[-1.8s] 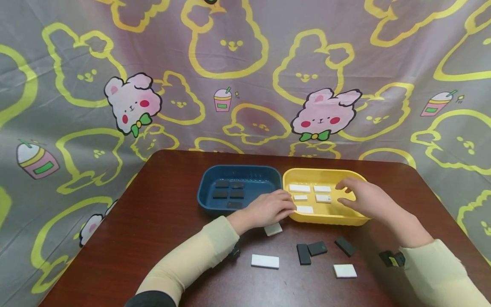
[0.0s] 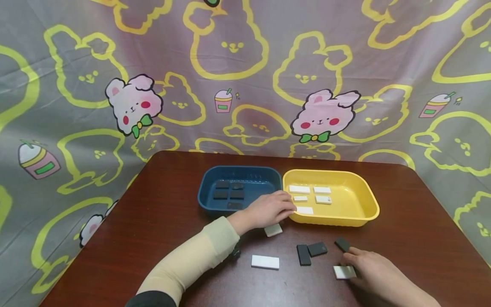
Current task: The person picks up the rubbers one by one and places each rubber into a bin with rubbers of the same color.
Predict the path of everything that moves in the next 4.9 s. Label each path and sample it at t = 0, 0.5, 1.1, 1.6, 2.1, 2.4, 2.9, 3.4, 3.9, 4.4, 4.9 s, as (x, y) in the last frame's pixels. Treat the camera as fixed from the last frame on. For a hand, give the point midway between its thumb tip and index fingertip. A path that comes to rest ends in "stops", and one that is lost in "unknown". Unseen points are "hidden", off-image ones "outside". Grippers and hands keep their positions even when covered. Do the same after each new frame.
white rectangular rubber: (344, 272) (344, 268) (343, 219) (336, 197) (332, 204) (327, 210) stops
right hand: (346, 278) (346, 272) (344, 225) (339, 202) (333, 206) (328, 209) (327, 211) (327, 210) (330, 208) (334, 215) (319, 249)

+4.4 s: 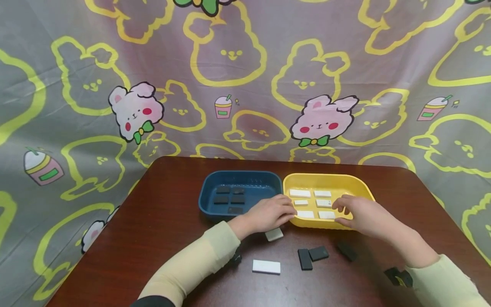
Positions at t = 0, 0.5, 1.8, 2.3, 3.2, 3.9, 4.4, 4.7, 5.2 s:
black rectangular rubber: (318, 253) (318, 253) (319, 251) (315, 234) (275, 182) (254, 188) stops
left hand: (296, 217) (296, 218) (296, 217) (266, 204) (206, 185) stops
right hand: (335, 219) (320, 253) (319, 256) (314, 239) (271, 188) (254, 190) (253, 191) (253, 191) (258, 184)

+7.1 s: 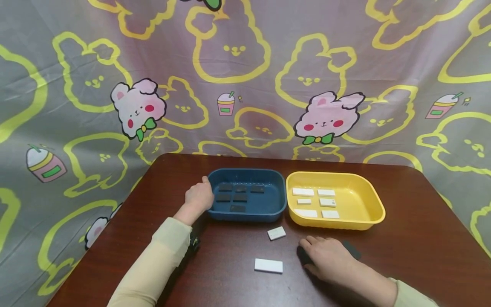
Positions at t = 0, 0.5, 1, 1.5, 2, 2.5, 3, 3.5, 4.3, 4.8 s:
black rectangular rubber: (304, 255) (304, 254) (300, 244) (280, 206) (244, 197) (223, 202) (219, 206) stops
right hand: (304, 261) (305, 260) (301, 249) (278, 211) (242, 201) (224, 204) (222, 208) (224, 208) (226, 200) (249, 221)

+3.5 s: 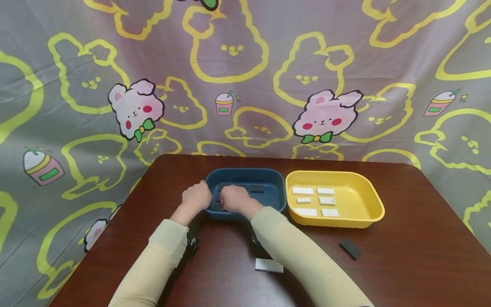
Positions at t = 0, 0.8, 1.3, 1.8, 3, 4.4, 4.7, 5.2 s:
long white rubber: (269, 265) (269, 265) (269, 265) (269, 265) (268, 265) (340, 185) (343, 183) (344, 190)
left hand: (204, 190) (205, 190) (205, 190) (204, 190) (204, 190) (277, 194) (299, 213) (300, 216)
right hand: (223, 208) (225, 200) (249, 221) (266, 263) (268, 269) (338, 189) (342, 186) (344, 189)

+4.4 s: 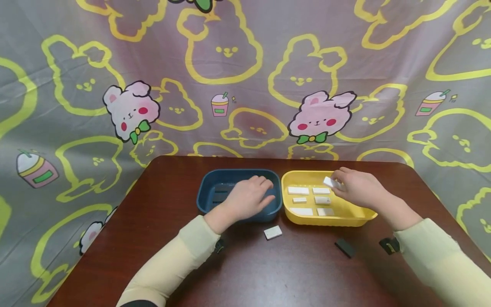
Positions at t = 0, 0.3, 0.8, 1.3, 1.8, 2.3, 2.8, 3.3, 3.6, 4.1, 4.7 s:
small white rubber: (272, 232) (272, 232) (272, 232) (272, 232) (272, 232) (272, 232) (272, 232) (271, 233) (269, 234) (270, 234) (283, 230)
left hand: (273, 194) (294, 213) (295, 216) (296, 216) (295, 216) (292, 210) (258, 208) (236, 199) (227, 194) (230, 193) (247, 191)
right hand: (333, 188) (337, 186) (339, 189) (338, 189) (337, 190) (329, 190) (294, 213) (272, 239) (269, 239) (269, 237) (282, 234)

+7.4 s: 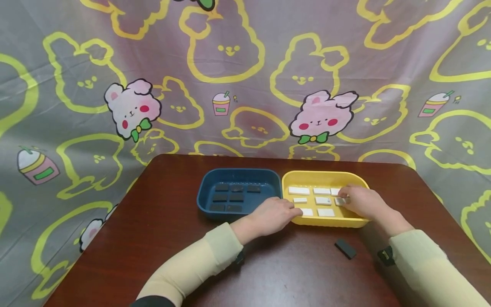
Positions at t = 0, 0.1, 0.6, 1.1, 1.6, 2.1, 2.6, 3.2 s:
black rectangular rubber: (345, 249) (345, 249) (345, 249) (345, 249) (345, 249) (343, 246) (338, 246) (318, 235)
left hand: (299, 219) (299, 218) (296, 219) (273, 214) (243, 200) (215, 187) (200, 182) (202, 192)
right hand: (341, 200) (341, 199) (347, 203) (346, 231) (345, 251) (339, 248) (337, 249) (313, 241)

